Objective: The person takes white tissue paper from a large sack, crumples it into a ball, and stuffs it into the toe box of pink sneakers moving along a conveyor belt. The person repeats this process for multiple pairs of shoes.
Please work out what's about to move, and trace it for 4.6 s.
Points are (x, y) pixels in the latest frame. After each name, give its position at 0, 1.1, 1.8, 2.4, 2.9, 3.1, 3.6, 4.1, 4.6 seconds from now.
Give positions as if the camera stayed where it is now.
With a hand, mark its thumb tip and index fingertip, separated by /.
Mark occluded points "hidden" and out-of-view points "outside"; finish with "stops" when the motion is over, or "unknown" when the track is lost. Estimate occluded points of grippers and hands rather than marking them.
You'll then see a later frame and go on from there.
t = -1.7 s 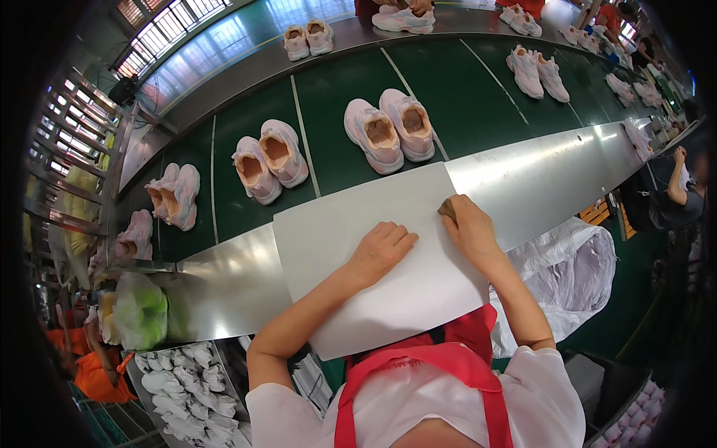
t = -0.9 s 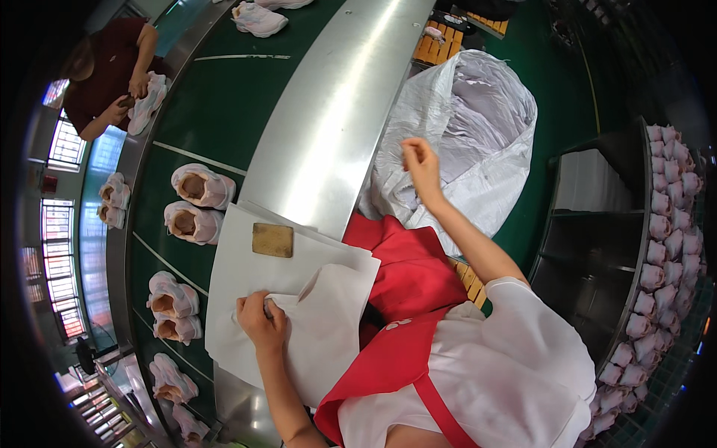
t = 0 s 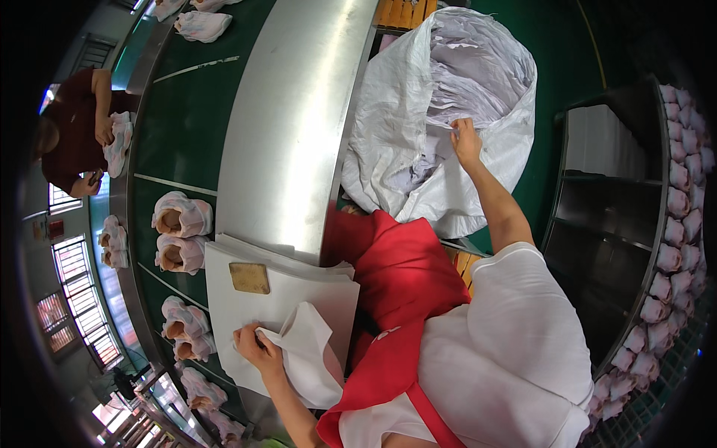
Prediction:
white paper sheet: (305, 353) (305, 355) (307, 355) (309, 356) (318, 348) (317, 352) (330, 350) (330, 353) (327, 357)
bunch of pale lavender tissue paper: hidden hidden hidden (458, 121) (470, 134) (442, 131) (354, 95) (419, 98) (441, 151)
left hand: (259, 330)/(259, 327) (259, 332)/(259, 329) (260, 333)/(260, 329) (261, 334)/(260, 330) (268, 335)/(265, 333) (269, 343)/(265, 343) (281, 335)/(278, 341) (281, 339)/(279, 343) (275, 345)/(275, 344)
right hand: (453, 135)/(454, 124) (448, 158)/(447, 151) (461, 138)/(458, 128) (464, 138)/(466, 132) (475, 96)/(477, 90) (416, 61)/(429, 63) (374, 27)/(353, 44) (444, 59)/(411, 61) (468, 158)/(476, 163)

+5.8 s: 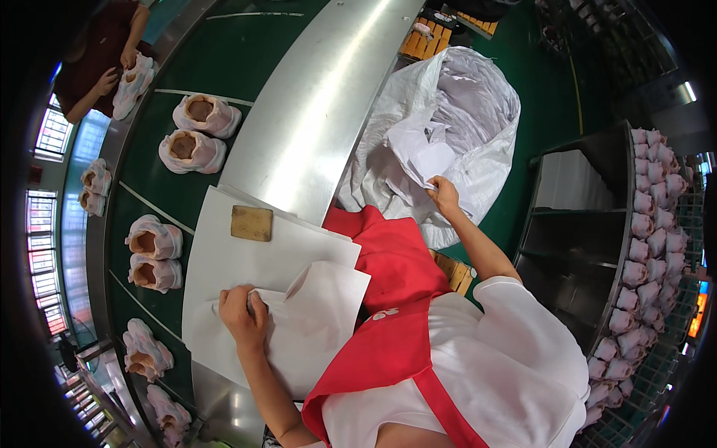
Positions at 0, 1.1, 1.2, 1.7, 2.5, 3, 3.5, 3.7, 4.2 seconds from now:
white paper sheet: (309, 320) (235, 378) (225, 388) (233, 373) (211, 346) (214, 344) (195, 337) (185, 332) (181, 334)
bunch of pale lavender tissue paper: (421, 151) (185, 337) (159, 340) (188, 349) (234, 358) hidden hidden hidden hidden
left hand: (253, 293)/(253, 291) (191, 358)/(188, 370) (176, 361)/(181, 375) (162, 374)/(143, 342) (196, 335)/(213, 298) (198, 345)/(189, 319) (172, 343)/(169, 331) (176, 333)/(171, 320) (144, 333)/(159, 318)
right hand: (431, 189)/(431, 182) (154, 319)/(136, 309) (154, 352)/(96, 308) (235, 360)/(202, 332) (275, 387)/(264, 401) (217, 348)/(199, 323) (213, 345)/(193, 315) (204, 341)/(169, 303) (206, 351)/(183, 319)

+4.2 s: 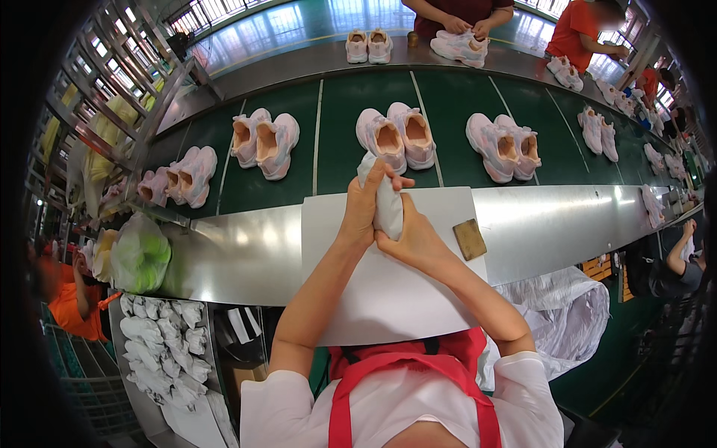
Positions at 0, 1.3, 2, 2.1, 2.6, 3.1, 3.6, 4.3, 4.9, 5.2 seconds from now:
small brown rectangular block: (469, 240) (469, 240) (469, 240) (469, 240) (462, 226) (450, 227) (487, 220) (479, 248) stops
white paper sheet: (385, 202) (395, 142) hidden hidden hidden hidden hidden hidden hidden hidden
white paper sheet: (390, 278) (390, 278) (390, 278) (390, 278) (405, 278) (396, 281) (379, 315) (351, 310) (337, 307) (339, 306)
left hand: (376, 158)/(389, 172) (391, 131)/(392, 122) (391, 135)/(394, 122) (405, 148)/(407, 131) (411, 254)/(417, 251) (405, 250)/(417, 243) (392, 255)/(393, 256) (391, 251)/(381, 250) (381, 250)/(370, 250) (380, 248)/(370, 249)
right hand: (377, 234)/(391, 198) (394, 144)/(404, 139) (417, 155)/(426, 132) (453, 214)/(470, 193) (457, 233)/(462, 225) (443, 246)/(449, 237) (484, 221)/(489, 220) (502, 332)/(496, 337) (497, 296)/(497, 305) (472, 255)/(478, 253)

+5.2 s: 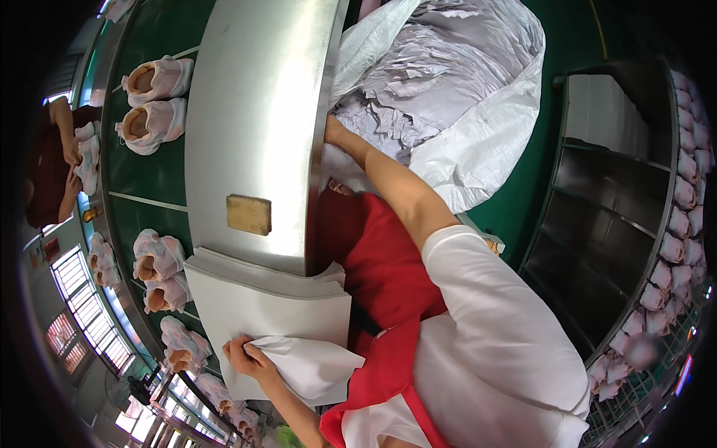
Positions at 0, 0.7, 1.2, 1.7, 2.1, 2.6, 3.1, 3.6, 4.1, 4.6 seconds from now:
white paper sheet: (308, 364) (310, 369) (316, 370) (312, 370) (312, 369) (322, 403) (267, 417) (271, 431) (223, 441) (247, 413)
pale lavender tissue paper: hidden hidden hidden (431, 95) (410, 125) (253, 291) (206, 388) (210, 404) (216, 422) (266, 404)
large white woven sack: (439, 101) (430, 110) (424, 116) (434, 118) stops
left hand: (246, 344)/(250, 343) (249, 350)/(252, 349) (250, 353)/(254, 352) (248, 353)/(251, 351) (250, 353)/(252, 351) (284, 416)/(278, 407) (221, 402)/(214, 407) (223, 434)/(198, 414) (246, 389)/(214, 379) (216, 384)/(220, 350)
right hand: (316, 134)/(317, 122) (357, 121)/(354, 114) (372, 150)/(372, 136) (452, 98)/(456, 83) (446, 123)/(449, 112) (268, 299)/(250, 277) (211, 424)/(180, 413) (269, 416)/(232, 389) (241, 418)/(224, 430) (261, 418)/(241, 430)

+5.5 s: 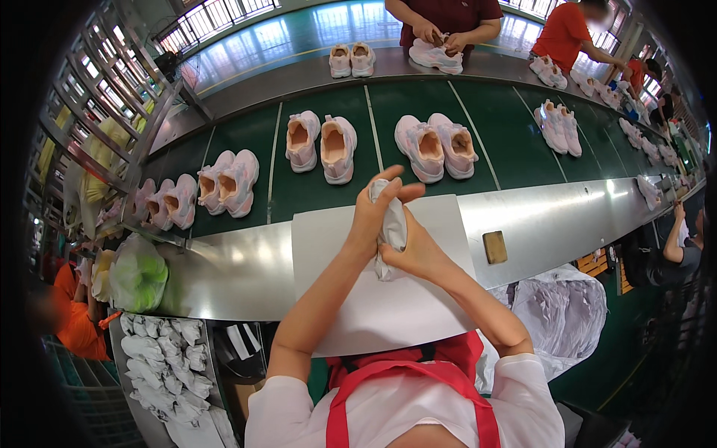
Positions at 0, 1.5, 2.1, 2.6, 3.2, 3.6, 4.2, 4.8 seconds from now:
small brown rectangular block: (494, 248) (494, 248) (494, 248) (483, 246) (443, 243) (418, 254) (456, 251) (456, 251)
white paper sheet: (390, 226) (422, 156) hidden hidden hidden hidden hidden hidden
white paper sheet: (387, 293) (387, 293) (387, 293) (387, 293) (387, 293) (380, 295) (364, 322) (360, 323)
left hand: (393, 180)/(394, 179) (419, 142)/(414, 136) (413, 138)/(405, 126) (344, 153)/(321, 139) (395, 273)/(400, 265) (382, 265)/(383, 264) (380, 271)/(380, 271) (371, 270)/(371, 272)
right hand: (376, 254)/(390, 208) (425, 158)/(429, 148) (436, 152)/(440, 134) (478, 253)/(494, 239) (442, 250)/(449, 242) (424, 265)/(431, 259) (526, 309)/(524, 309) (517, 323)/(517, 326)

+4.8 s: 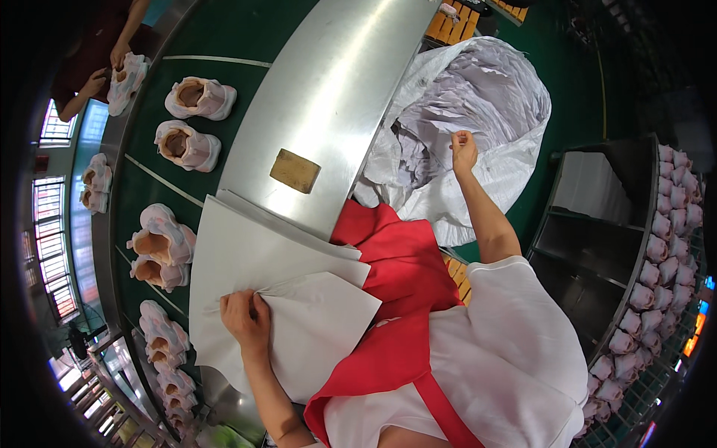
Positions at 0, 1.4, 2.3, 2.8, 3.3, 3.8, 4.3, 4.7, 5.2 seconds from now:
white paper sheet: (305, 330) (316, 363) (247, 381) (246, 355) (208, 340) (189, 347) (198, 323) (166, 221) hidden
pale lavender tissue paper: (451, 127) (252, 273) (242, 327) (239, 350) (190, 344) hidden hidden hidden hidden
left hand: (254, 293)/(254, 297) (257, 355)/(248, 358) (200, 391)/(148, 352) (194, 347)/(225, 295) (194, 379)/(192, 332) (172, 359)/(162, 333) (138, 323)/(161, 322) (152, 205)/(151, 204) (157, 208)/(152, 203)
right hand: (452, 134)/(456, 135) (277, 322)/(256, 295) (233, 375)/(204, 344) (283, 406)/(277, 420) (222, 380)/(194, 343) (228, 368)/(185, 331) (213, 340)/(185, 313) (178, 226)/(164, 206) (178, 209)/(170, 203)

